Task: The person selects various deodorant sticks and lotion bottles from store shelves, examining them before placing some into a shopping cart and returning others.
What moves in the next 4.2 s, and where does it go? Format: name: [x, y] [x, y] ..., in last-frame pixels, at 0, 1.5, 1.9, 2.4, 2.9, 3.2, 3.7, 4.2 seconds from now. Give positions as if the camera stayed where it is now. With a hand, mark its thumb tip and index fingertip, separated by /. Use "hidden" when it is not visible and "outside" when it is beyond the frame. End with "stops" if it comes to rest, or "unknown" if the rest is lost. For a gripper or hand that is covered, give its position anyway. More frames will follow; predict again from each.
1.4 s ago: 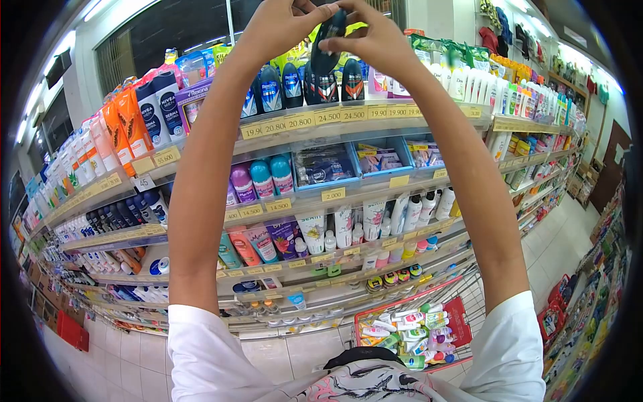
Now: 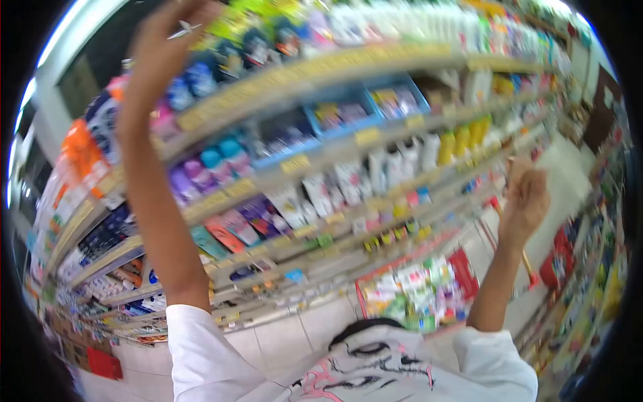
green Vaseline lotion bottle: hidden [432, 286] [409, 306] [419, 306] stops
red shopping cart: [432, 281] [443, 295] [445, 293] [442, 288] [448, 277] [448, 277] [455, 274] [477, 264]
lilac Rexona roll-on deodorant: hidden hidden [441, 293] [438, 291] [409, 289] [379, 297] [373, 306] [378, 309]
left hand: [203, 27]/[210, 8] [385, 341]/[383, 330] [385, 342]/[385, 329] [384, 343]/[384, 330] [420, 306]/[410, 291] [392, 312]/[381, 294] [384, 312]/[378, 307] [389, 315]/[384, 311]
right hand: [526, 172]/[509, 172] [431, 301]/[430, 298] [408, 319]/[409, 311] [431, 301]/[441, 295] [422, 284]/[416, 290] [437, 287]/[439, 287] [469, 312]/[479, 303] [476, 302]/[481, 298]

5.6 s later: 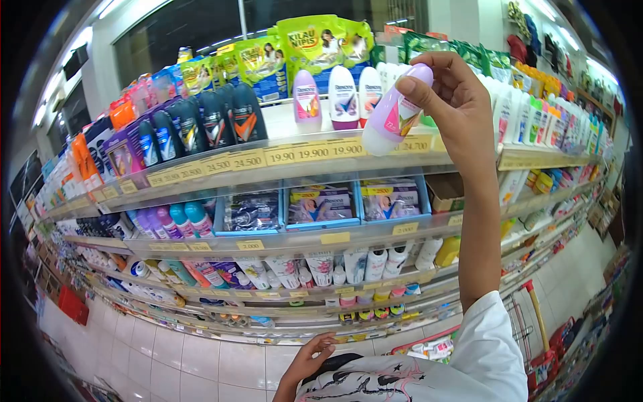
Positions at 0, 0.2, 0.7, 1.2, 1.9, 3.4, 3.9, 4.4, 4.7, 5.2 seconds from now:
lilac Rexona roll-on deodorant: [398, 110] [353, 87] [306, 104] [308, 105] hidden hidden hidden [309, 103] stops
white Dove deodorant with pink cap: hidden hidden hidden hidden hidden [471, 347] [416, 334] [365, 312] [362, 285] [401, 65]
left hand: [334, 349]/[335, 334] [327, 344]/[326, 331] [331, 341]/[331, 329] [325, 343]/[325, 331] [342, 351]/[346, 340] [366, 369]/[366, 363] [411, 343]/[414, 328] [359, 341]/[349, 313] [346, 338]/[330, 306] [339, 334]/[338, 310]
right hand: [399, 83]/[414, 67] [348, 64]/[365, 49] [285, 98]/[308, 74] [297, 82]/[316, 74] [489, 326]/[490, 323] [471, 347]/[471, 351] [439, 324]/[427, 323] [393, 305]/[376, 292] [372, 290]/[376, 258] [413, 45]/[416, 22]

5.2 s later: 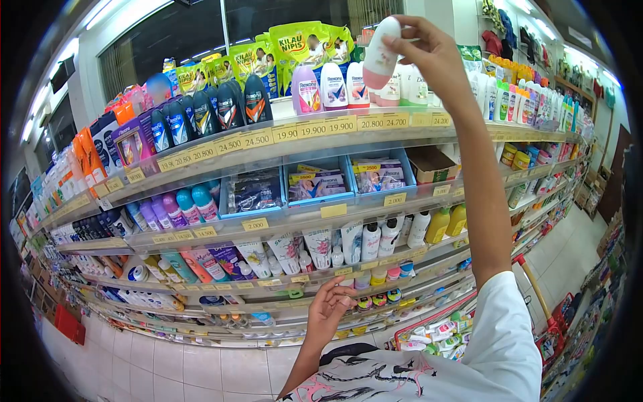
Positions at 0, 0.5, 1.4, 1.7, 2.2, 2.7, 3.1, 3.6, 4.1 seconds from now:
white Dove deodorant with pink cap: [381, 53] [365, 70] [442, 71] [412, 77] [402, 86] stops
left hand: [347, 300]/[342, 277] [337, 297]/[336, 279] [348, 285]/[352, 274] [343, 284]/[347, 275] [351, 273]/[354, 267] [354, 272]/[357, 265] [359, 276]/[362, 272] [388, 318]/[388, 317] [376, 345]/[374, 340]
right hand: [389, 40]/[391, 23] [367, 59]/[373, 41] [447, 57]/[449, 45] [415, 65]/[413, 48] [405, 76]/[402, 62] [406, 78]/[401, 63] [487, 86]/[481, 81] [462, 325]/[478, 320] [437, 321]/[441, 325]

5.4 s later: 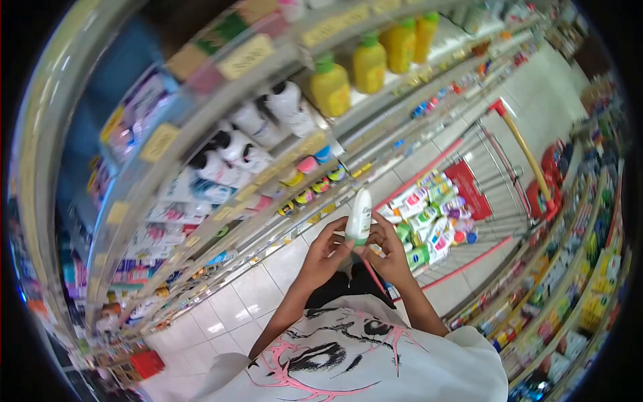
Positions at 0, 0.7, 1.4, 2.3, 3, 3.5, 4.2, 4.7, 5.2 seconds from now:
white Dove deodorant with green cap: [359, 220] [209, 272] hidden hidden hidden hidden hidden hidden hidden
left hand: [348, 244]/[348, 221] [229, 289]/[217, 260] [211, 287]/[211, 267] [224, 275]/[231, 259] [266, 270]/[273, 261] [307, 273]/[310, 269] [318, 273]/[320, 270] [319, 279]/[320, 276] [317, 282]/[317, 276]
right hand: [360, 251]/[373, 212] [199, 285]/[185, 248] unknown

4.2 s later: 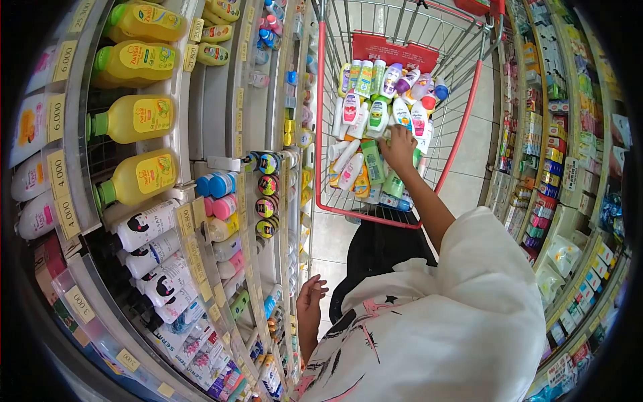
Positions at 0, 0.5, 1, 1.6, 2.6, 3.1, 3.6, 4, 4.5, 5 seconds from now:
lilac Rexona roll-on deodorant: [421, 86] [421, 86] [422, 84] [236, 291] hidden hidden hidden hidden hidden hidden
left hand: [317, 285]/[319, 276] [324, 286]/[326, 277] [325, 289]/[324, 280] [257, 298]/[231, 278] [254, 391]/[212, 378] [256, 384]/[222, 370] [258, 376]/[226, 368] [257, 380]/[227, 369] [259, 378]/[230, 368] [260, 374]/[231, 364]
right hand: [382, 141]/[390, 124] [380, 125]/[396, 114] [405, 98]/[416, 83] [276, 313]/[237, 300] unknown

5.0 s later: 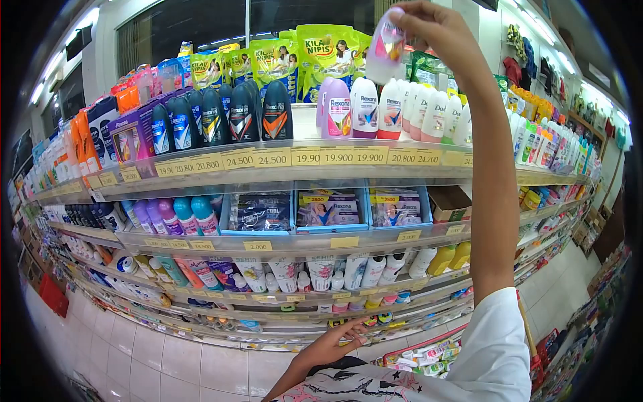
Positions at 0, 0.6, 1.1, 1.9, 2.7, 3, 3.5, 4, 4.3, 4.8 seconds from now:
lilac Rexona roll-on deodorant: [338, 110] [338, 110] [338, 110] [338, 110] [335, 109] [338, 75] [334, 111] stops
lilac Rexona roll-on deodorant: [386, 46] [329, 64] [382, 45] [424, 83] [399, 92] [396, 76] [387, 62] [343, 53] [327, 72] [325, 86]
left hand: [361, 342]/[367, 318] [345, 340]/[346, 317] [344, 342]/[346, 320] [336, 215]/[332, 183] [350, 83]/[336, 76] [352, 41]/[341, 38] [349, 90]/[336, 79] [319, 41]/[320, 41] [262, 40]/[269, 42] [211, 75]/[213, 70]
right hand: [393, 20]/[394, 17] [324, 46]/[329, 40] [386, 18]/[386, 18] [429, 57]/[419, 47] [402, 66]/[393, 56] [405, 51]/[397, 42] [403, 32]/[400, 29] [346, 30]/[348, 24] [327, 68]/[327, 64] [330, 80]/[326, 78]

